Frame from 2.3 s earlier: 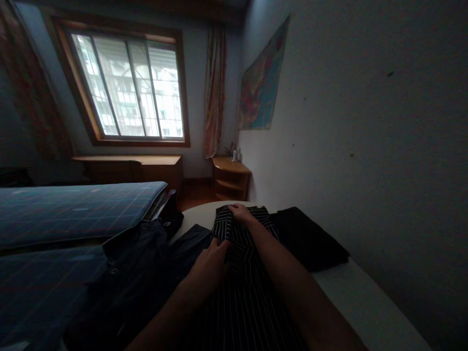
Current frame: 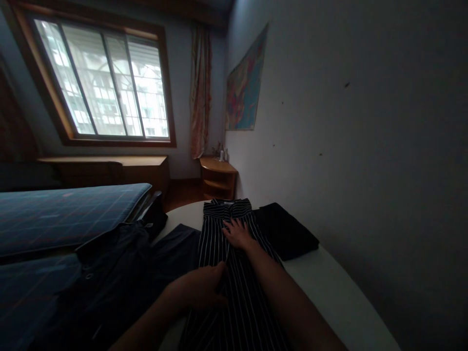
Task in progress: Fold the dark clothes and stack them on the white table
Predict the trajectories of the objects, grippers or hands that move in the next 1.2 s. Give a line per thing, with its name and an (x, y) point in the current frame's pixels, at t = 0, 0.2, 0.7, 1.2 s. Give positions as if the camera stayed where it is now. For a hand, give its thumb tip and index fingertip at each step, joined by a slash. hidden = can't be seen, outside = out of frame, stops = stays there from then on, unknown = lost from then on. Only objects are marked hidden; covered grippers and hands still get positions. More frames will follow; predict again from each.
black shirt with white pinstripes: (235, 278) (234, 278) (235, 293) (243, 308)
left hand: (222, 308)/(227, 280) (209, 304)/(219, 282) (201, 292)/(209, 286) (214, 331)/(222, 296)
right hand: (223, 229)/(224, 222) (224, 227)/(225, 219) outside outside

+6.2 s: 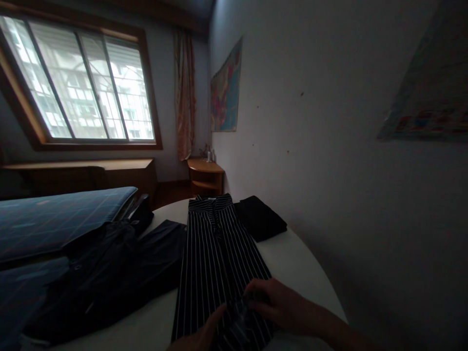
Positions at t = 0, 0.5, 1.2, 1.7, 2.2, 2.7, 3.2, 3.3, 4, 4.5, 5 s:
black shirt with white pinstripes: (219, 268) (221, 265) (219, 261) (218, 260) (218, 256) (219, 256) (219, 256) (218, 256) (220, 271) (222, 276) (224, 276)
right hand: (253, 309)/(245, 301) (259, 270)/(249, 255) (255, 250)/(259, 249) (259, 253)/(254, 250) (255, 238)/(249, 238) (251, 249)/(248, 245) (242, 252)/(241, 242) (238, 255)/(238, 244) (252, 290)/(244, 277) (270, 347)/(254, 313) outside/(275, 338)

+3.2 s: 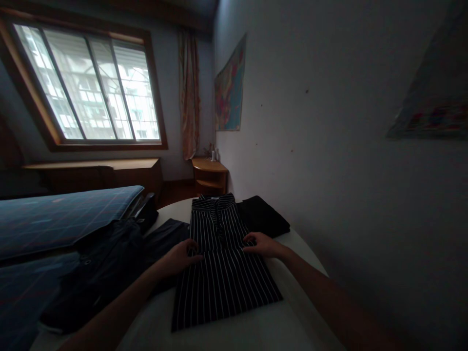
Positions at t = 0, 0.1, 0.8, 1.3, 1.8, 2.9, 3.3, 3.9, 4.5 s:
black shirt with white pinstripes: (221, 255) (221, 255) (222, 271) (224, 275) (225, 275) (225, 271) (224, 259) (220, 248) (217, 247)
left hand: (202, 256)/(198, 248) (202, 264)/(200, 253) (193, 309)/(198, 302) (184, 345)/(182, 350) outside/(199, 336) (195, 255)/(208, 246) (201, 219)/(207, 215) (200, 206)/(205, 202) (193, 213)/(189, 208)
right hand: (244, 252)/(243, 242) (240, 255)/(241, 244) (254, 290)/(245, 277) (270, 348)/(255, 313) outside/(275, 339) (251, 260)/(244, 257) (240, 218)/(232, 214) (230, 202)/(225, 199) (206, 251)/(208, 239)

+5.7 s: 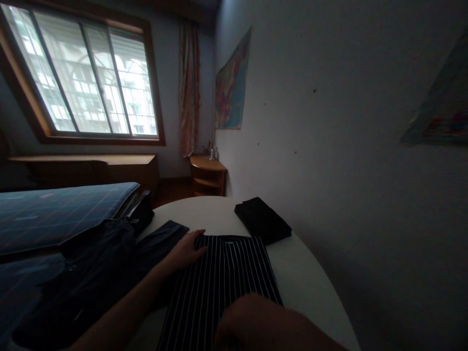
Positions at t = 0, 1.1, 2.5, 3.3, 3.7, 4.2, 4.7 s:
black shirt with white pinstripes: (221, 283) (227, 284) (226, 282) (226, 279) (227, 279) (232, 316) (231, 325)
left hand: (205, 246)/(205, 231) (215, 241)/(202, 254) (199, 241)/(198, 237) (204, 233)/(204, 231) (205, 230)/(206, 225) (185, 325)/(204, 315) outside
right hand: outside (252, 248)/(246, 238) (253, 241)/(253, 238) (244, 235)/(243, 230) (252, 234)/(248, 226) (274, 312)/(263, 303) outside

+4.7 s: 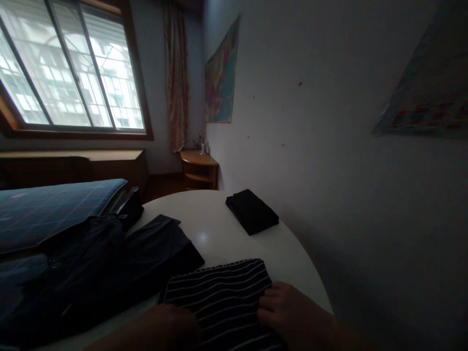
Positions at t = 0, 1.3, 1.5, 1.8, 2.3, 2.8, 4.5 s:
black shirt with white pinstripes: (222, 304) (226, 291) (223, 289) (222, 287) (220, 272) (234, 222) (246, 194)
left hand: outside/(203, 346) (210, 266)/(210, 253) (204, 271)/(207, 263) (205, 266)/(210, 262) (208, 245)/(212, 242) (195, 231)/(198, 230) (201, 241)/(203, 234)
right hand: outside/(263, 335) (233, 329)/(226, 281) (235, 307)/(229, 277) (232, 278)/(227, 241) (234, 269)/(229, 260) (245, 219)/(243, 216) (239, 190)/(236, 190)

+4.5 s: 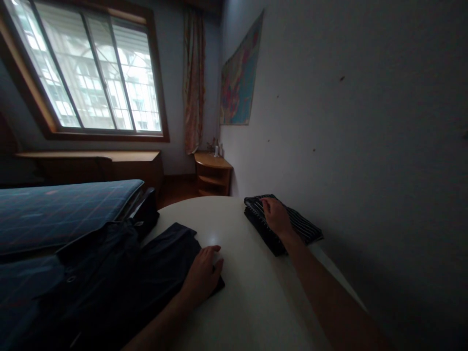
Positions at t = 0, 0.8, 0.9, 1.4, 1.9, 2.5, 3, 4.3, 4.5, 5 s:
black shirt with white pinstripes: (287, 217) (294, 237) stops
navy polo shirt with white trim: (117, 273) (126, 275) (127, 274) (145, 264) (165, 265) (213, 247) (238, 250) stops
black garment with grey bands: (179, 304) (179, 304) (179, 304) (179, 304) (179, 304) (179, 304) hidden (173, 290) (169, 279) (156, 275)
left hand: (220, 259)/(221, 250) (137, 244)/(130, 241) (130, 246)/(129, 244) (141, 221)/(144, 218) (177, 226)/(186, 222) (171, 241)/(173, 230) unknown
right hand: (263, 202)/(258, 200) (233, 250)/(233, 240) (233, 250)/(233, 240) (233, 249)/(233, 240) (221, 258)/(226, 228) (261, 215)/(259, 208) (255, 220)/(252, 210) (265, 231)/(250, 219) (237, 277)/(233, 238) (245, 253)/(239, 235)

